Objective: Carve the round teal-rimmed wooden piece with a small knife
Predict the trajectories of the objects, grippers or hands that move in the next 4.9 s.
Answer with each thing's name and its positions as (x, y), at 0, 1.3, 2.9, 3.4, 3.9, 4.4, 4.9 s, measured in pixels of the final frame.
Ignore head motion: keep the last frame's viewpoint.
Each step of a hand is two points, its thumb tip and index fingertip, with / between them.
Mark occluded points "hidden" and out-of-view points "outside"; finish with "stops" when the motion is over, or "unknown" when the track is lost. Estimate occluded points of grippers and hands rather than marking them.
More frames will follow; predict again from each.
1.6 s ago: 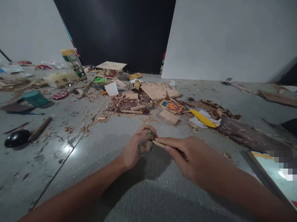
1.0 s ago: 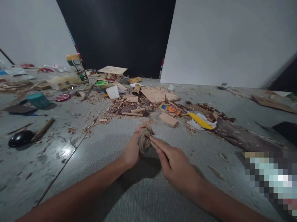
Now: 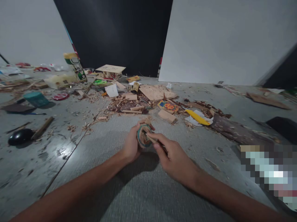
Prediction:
small wooden-handled carving knife: (154, 141) (165, 136) hidden outside (170, 133) (164, 144) (158, 149)
left hand: (143, 124)/(150, 127) (144, 123)/(156, 124) (144, 122)/(157, 129) (144, 123)/(157, 130) (143, 122)/(154, 127) (142, 123)/(150, 124) (143, 124)/(152, 127)
right hand: (155, 145)/(145, 135) (171, 139)/(159, 136) unknown

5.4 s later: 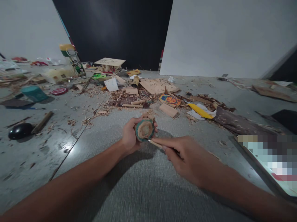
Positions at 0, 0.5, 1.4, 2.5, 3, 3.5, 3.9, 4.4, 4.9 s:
round teal-rimmed wooden piece: (145, 129) (145, 130) (143, 130) (144, 130) (143, 129) (142, 128) (144, 128) (145, 128) (152, 133)
small wooden-handled carving knife: (159, 146) (158, 145) (153, 147) (156, 146) (152, 148) (150, 143) (154, 142) (158, 143) (161, 126)
left hand: (142, 118)/(152, 120) (143, 120)/(152, 121) (141, 122)/(147, 121) (140, 121)/(152, 122) (140, 121)/(148, 120) (138, 118)/(148, 118) (140, 116)/(152, 119) (142, 116)/(151, 119) (152, 120)/(163, 126)
right hand: (165, 149)/(144, 141) (163, 147)/(144, 142) (157, 150)/(145, 145) (160, 147)/(144, 140) (155, 152)/(144, 145) (152, 147)/(142, 136) (158, 147)/(145, 138) (163, 147)/(146, 141) (159, 133)/(155, 121)

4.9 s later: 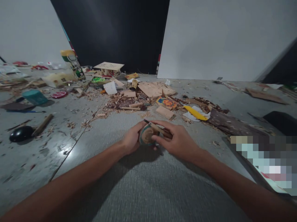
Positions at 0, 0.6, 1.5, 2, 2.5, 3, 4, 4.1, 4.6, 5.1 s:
round teal-rimmed wooden piece: (148, 135) (154, 125) (155, 128) (154, 127) (152, 126) (154, 134) (152, 141) (151, 141) (152, 143) (152, 139)
small wooden-handled carving knife: (157, 128) (170, 118) (169, 131) (163, 133) (166, 119) (167, 130) (167, 136) (167, 136) (167, 137) (161, 137)
left hand: (149, 122)/(159, 128) (156, 130)/(155, 126) (158, 133)/(161, 125) (155, 130)/(155, 127) (156, 129)/(152, 117) (162, 143)/(158, 124) (161, 142)/(159, 134) (161, 143)/(160, 135) (162, 146)/(161, 138) (161, 143)/(157, 130)
right hand: (155, 135)/(151, 123) (164, 121)/(167, 123) (170, 132)/(160, 130) (162, 134)/(154, 129) (168, 126)/(162, 117) (170, 134)/(159, 129) (167, 138)/(155, 135) (166, 140)/(155, 136) (167, 139)/(155, 137) (166, 137)/(154, 135)

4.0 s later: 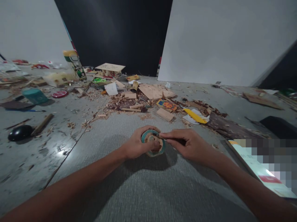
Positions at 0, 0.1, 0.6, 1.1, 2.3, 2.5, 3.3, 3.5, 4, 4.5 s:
small wooden-handled carving knife: (168, 138) (168, 138) (168, 139) (162, 139) (163, 137) (163, 138) (163, 139) (166, 141) (164, 140) (167, 142)
left hand: (162, 144)/(160, 136) (162, 144)/(160, 136) (162, 147)/(162, 139) (162, 144)/(157, 132) (148, 124)/(162, 128) (149, 125)/(160, 131) (150, 126)/(159, 134) (151, 127)/(158, 135) (152, 128)/(160, 136) (153, 129)/(161, 140)
right hand: (167, 140)/(156, 137) (167, 141)/(156, 138) (168, 141)/(156, 139) (166, 139)/(154, 137) (165, 139)/(153, 133) (163, 140)/(153, 135) (161, 141)/(152, 136) (165, 142)/(153, 136) stops

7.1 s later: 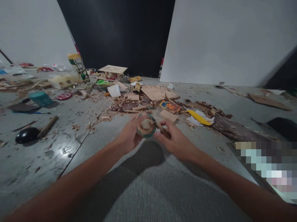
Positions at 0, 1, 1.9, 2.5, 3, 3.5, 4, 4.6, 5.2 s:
round teal-rimmed wooden piece: (146, 126) (151, 144) (151, 142) (150, 143) (150, 145) (150, 144) (149, 140) stops
small wooden-handled carving knife: (162, 129) (166, 140) (165, 143) (165, 140) (163, 141) (163, 139) (169, 138) stops
left hand: (145, 113)/(150, 115) (151, 132)/(161, 131) (148, 127)/(162, 130) (149, 129)/(161, 133) (150, 131)/(159, 137) (150, 130)/(160, 136) (147, 127)/(161, 129) (147, 127)/(160, 130) (148, 129)/(161, 131)
right hand: (155, 133)/(156, 129) (167, 143)/(157, 143) (164, 144)/(154, 141) (163, 142)/(153, 138) (162, 142)/(151, 140) (163, 143)/(152, 138) (169, 142)/(157, 140) (172, 143)/(159, 137) (167, 140)/(157, 137)

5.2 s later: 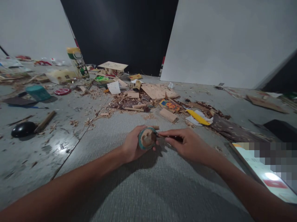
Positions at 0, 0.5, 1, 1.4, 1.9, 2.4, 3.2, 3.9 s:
small wooden-handled carving knife: (167, 137) (161, 136) (160, 136) (170, 130) (182, 123) stops
dark green sandpaper piece: hidden hidden hidden hidden hidden hidden (155, 96) (152, 130)
right hand: (166, 138)/(156, 135) (160, 138)/(152, 135) (161, 136)/(153, 133) (166, 116)/(162, 115) (147, 106)/(145, 107) (147, 98)/(149, 95) (155, 94)/(155, 94) (151, 131)/(148, 127)

